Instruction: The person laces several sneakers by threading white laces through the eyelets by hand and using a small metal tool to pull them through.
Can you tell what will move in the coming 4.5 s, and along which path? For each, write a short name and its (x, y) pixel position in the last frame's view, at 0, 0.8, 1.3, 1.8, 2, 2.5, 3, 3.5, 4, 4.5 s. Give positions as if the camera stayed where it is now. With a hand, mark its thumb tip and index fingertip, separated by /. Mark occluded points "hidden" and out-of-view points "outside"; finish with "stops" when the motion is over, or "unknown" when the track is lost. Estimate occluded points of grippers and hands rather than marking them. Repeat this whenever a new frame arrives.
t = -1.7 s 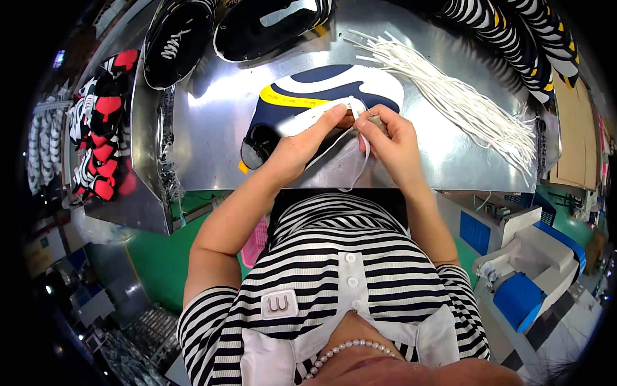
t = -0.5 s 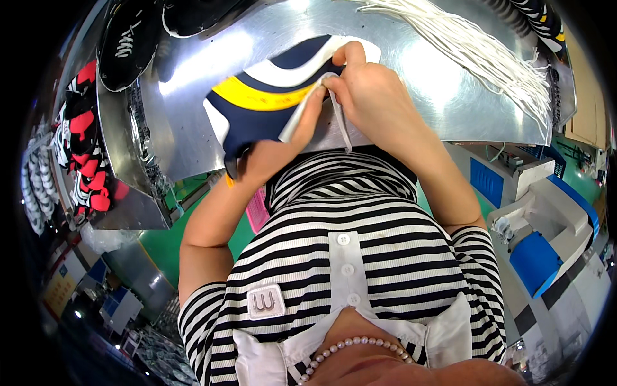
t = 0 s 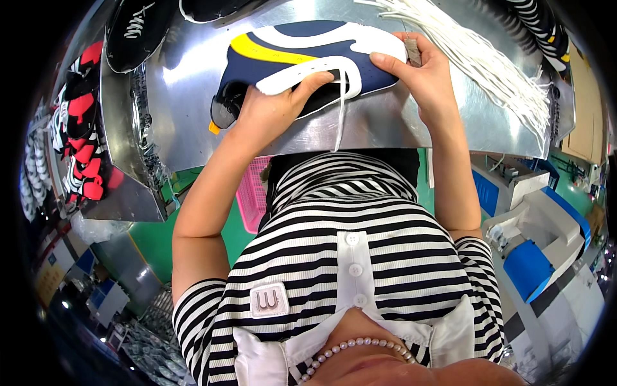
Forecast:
navy, white and yellow sneaker upper: (308, 69) (306, 49) (307, 74) (309, 73) (311, 73) (309, 74) (311, 63) (311, 68) (320, 59) (337, 62)
white shoelace: (342, 108) (360, 105) (365, 84) (350, 49) (351, 51) (345, 50) (366, 128) (353, 122) (360, 141) (324, 56)
small metal lacing hook tool: (413, 52) (407, 152) (380, 46) (375, 96) (375, 99) (397, 83) (419, 69) (416, 63) (413, 69) (427, 69)
left hand: (327, 82)/(325, 74) (295, 74)/(292, 56) (335, 86)/(326, 73) (342, 74)/(329, 70) (341, 74)/(328, 70) (330, 91)/(339, 76) (332, 108)/(338, 91) (339, 88)/(337, 89) (295, 67)/(293, 57) (243, 65)/(243, 52)
right hand: (374, 55)/(386, 37) (384, 154)/(381, 146) (352, 50)/(348, 43) (368, 90)/(371, 87) (362, 99)/(368, 95) (340, 86)/(349, 73) (393, 73)/(404, 55) (379, 61)/(398, 49) (380, 65)/(397, 54) (406, 68)/(423, 57)

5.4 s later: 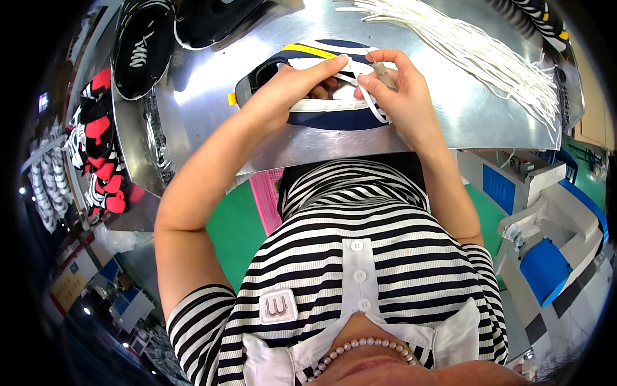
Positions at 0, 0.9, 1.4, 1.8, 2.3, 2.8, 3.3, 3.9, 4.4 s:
white shoelace: (364, 92) (367, 103) (355, 115) (370, 100) (253, 76) (349, 83) (349, 77) (360, 88) (350, 108)
small metal lacing hook tool: (384, 73) (390, 88) (374, 68) (361, 53) (363, 42) (383, 86) (365, 107) (398, 103) (364, 90)
left hand: (345, 61)/(340, 75) (346, 79)/(337, 76) (342, 95)/(345, 98) (341, 91)/(337, 75) (147, 135)/(157, 102) (327, 110)/(324, 103) (335, 102)/(316, 87) (337, 114)/(323, 87) (343, 124)/(333, 110)
right hand: (360, 74)/(365, 57) (373, 85)/(379, 82) (350, 92)/(356, 84) (361, 58)/(362, 51) (359, 50)/(367, 44) (378, 71)/(376, 56) (359, 111)/(364, 103) (372, 107)/(375, 94) (353, 93)/(347, 81)

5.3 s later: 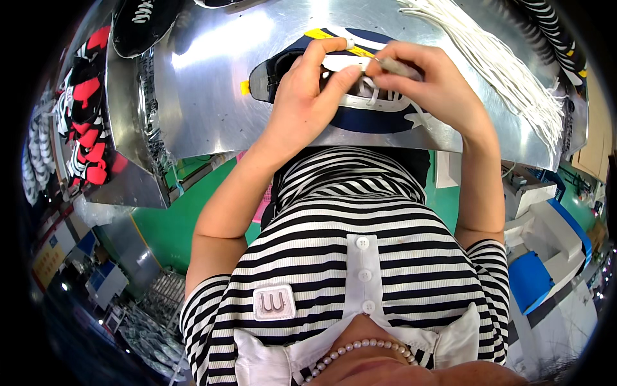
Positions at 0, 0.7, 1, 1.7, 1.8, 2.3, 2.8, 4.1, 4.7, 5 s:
navy, white and yellow sneaker upper: (342, 79) (341, 79) (344, 80) (349, 74) (348, 73) (348, 41) (380, 54) (356, 66) stops
white shoelace: (366, 77) (375, 87) (377, 91) (371, 76) (373, 73) (380, 63) (405, 105) (397, 68) stops
small metal lacing hook tool: (397, 68) (408, 83) (384, 77) (416, 96) (421, 95) (440, 117) (419, 129) (430, 67) (411, 111) (406, 107)
left hand: (356, 74)/(342, 49) (357, 77)/(341, 55) (358, 84)/(355, 59) (345, 82)/(332, 46) (357, 106)/(343, 57) (370, 70)/(363, 55) (384, 89)/(393, 74) (379, 93)/(375, 71) (378, 88)/(367, 73) (379, 94)/(371, 80)
right hand: (377, 82)/(372, 73) (392, 81)/(399, 75) (381, 80)/(388, 69) (399, 96)/(411, 88) (409, 89)/(418, 84) (408, 123)/(408, 115) (429, 128)/(383, 124) (403, 56)/(405, 44) (405, 109)/(410, 107) (399, 104)/(406, 104)

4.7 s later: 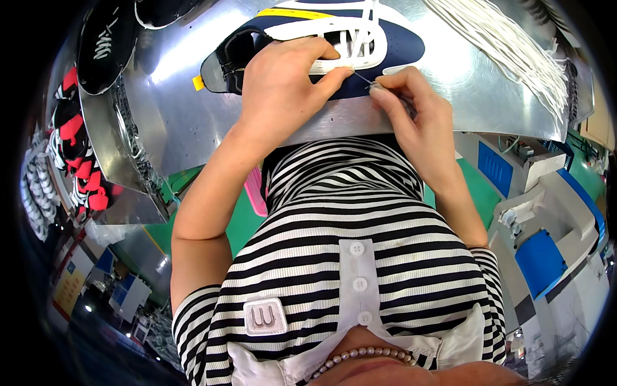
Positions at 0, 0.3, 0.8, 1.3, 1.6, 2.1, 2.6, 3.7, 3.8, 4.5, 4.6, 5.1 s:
navy, white and yellow sneaker upper: (314, 48) (317, 51) (309, 58) (304, 62) (301, 68) (290, 67) (288, 68) (293, 66) (294, 66) (300, 64) (303, 66) (301, 61)
white shoelace: (361, 35) (362, 40) (356, 84) (342, 65) (333, 70) (311, 74) (313, 49) (325, 76) (323, 74) (322, 64) (322, 71) (323, 64)
small metal lacing hook tool: (386, 92) (380, 87) (387, 59) (398, 10) (394, 26) (354, 48) (348, 30) (325, 53) (326, 53) (366, 66) (347, 68) (383, 106)
left hand: (344, 72)/(328, 57) (346, 78)/(334, 65) (332, 95)/(331, 89) (330, 96)/(328, 88) (324, 91)/(309, 51) (296, 45)/(282, 29) (320, 58)/(289, 32) (309, 64)/(293, 32) (308, 64)/(294, 32) (310, 66)/(293, 31) (320, 70)/(306, 32) (303, 60)/(285, 28)
right hand: (377, 91)/(384, 87) (371, 85)/(380, 84) (394, 66)/(382, 43) (392, 29)/(388, 15) (370, 29)/(362, 21) (333, 84)/(330, 81) (330, 40)/(332, 31) (330, 59)/(338, 52) (325, 58)/(333, 51) (346, 69)/(331, 49) (336, 66)/(320, 54) (353, 107)/(347, 90)

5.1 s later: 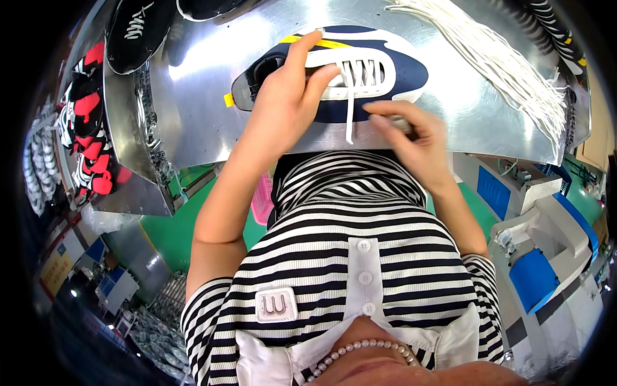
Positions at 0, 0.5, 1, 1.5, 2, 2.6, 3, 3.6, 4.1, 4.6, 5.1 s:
navy, white and yellow sneaker upper: (332, 75) (317, 76) (317, 74) (324, 76) (329, 93) (129, 75) (140, 44) stops
white shoelace: (352, 81) (335, 80) (345, 69) (354, 80) (345, 97) (187, 43) (134, 40) stops
small metal lacing hook tool: (399, 124) (374, 81) (368, 106) (367, 105) (403, 61) (426, 21) (431, 18) (501, 200) (369, 51) (374, 65) (368, 79)
navy, white and yellow sneaker upper: (208, 7) (208, 7) (208, 7) (208, 7) (208, 7) (208, 7) outside (288, 62) (290, 78) (306, 57) (302, 73)
white shoelace: hidden hidden hidden hidden hidden hidden hidden (481, 224) (345, 99) (356, 97) (338, 105)
left hand: (334, 75)/(320, 44) (325, 104)/(318, 85) (336, 99)/(323, 82) (334, 113)/(334, 88) (284, 140)/(270, 120) (159, 37)/(139, 36) (193, 8)/(189, 12) (374, 124)/(378, 97) (309, 43)/(314, 78) (330, 55)/(343, 54) (329, 68)/(335, 69)
right hand: (373, 122)/(368, 107) (340, 81)/(343, 83) (361, 110)/(367, 104) (362, 108)/(370, 105) (386, 57)/(392, 44) (422, 22)/(424, 12) (421, 14)/(422, 8) (473, 207)/(461, 201) (343, 49)/(343, 53) (348, 65)/(346, 70) (360, 80)/(366, 76)

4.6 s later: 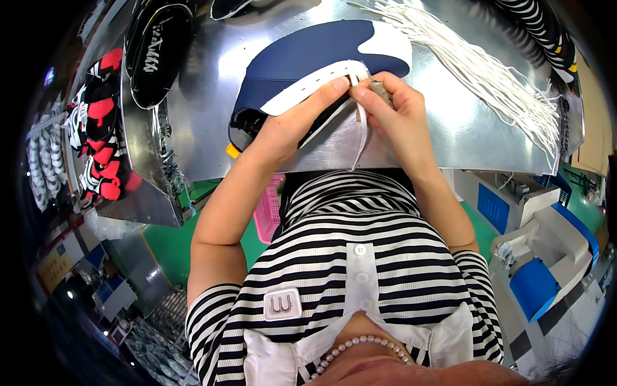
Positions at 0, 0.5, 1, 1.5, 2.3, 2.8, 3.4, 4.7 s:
small metal lacing hook tool: (379, 92) (373, 104) (354, 88) (413, 53) (420, 179) (392, 41) (378, 106) (416, 79)
navy, white and yellow sneaker upper: (318, 82) (314, 97) (305, 109) (310, 77) (312, 60) (315, 86) (318, 86) (315, 78)
white shoelace: (362, 121) (346, 128) (346, 126) (346, 115) (378, 119) (360, 74) (353, 74) (338, 142)
left hand: (340, 82)/(351, 81) (339, 94)/(344, 95) (342, 102)/(339, 83) (338, 108)/(332, 80) (320, 91)/(315, 72) (343, 99)/(335, 85) (348, 80)/(330, 82) (334, 97)/(335, 103)
right hand: (356, 92)/(354, 95) (366, 105)/(371, 101) (355, 94)/(363, 87) (385, 56)/(393, 46) (402, 182)/(399, 174) (361, 45)/(358, 39) (371, 107)/(375, 105) (379, 83)/(401, 64)

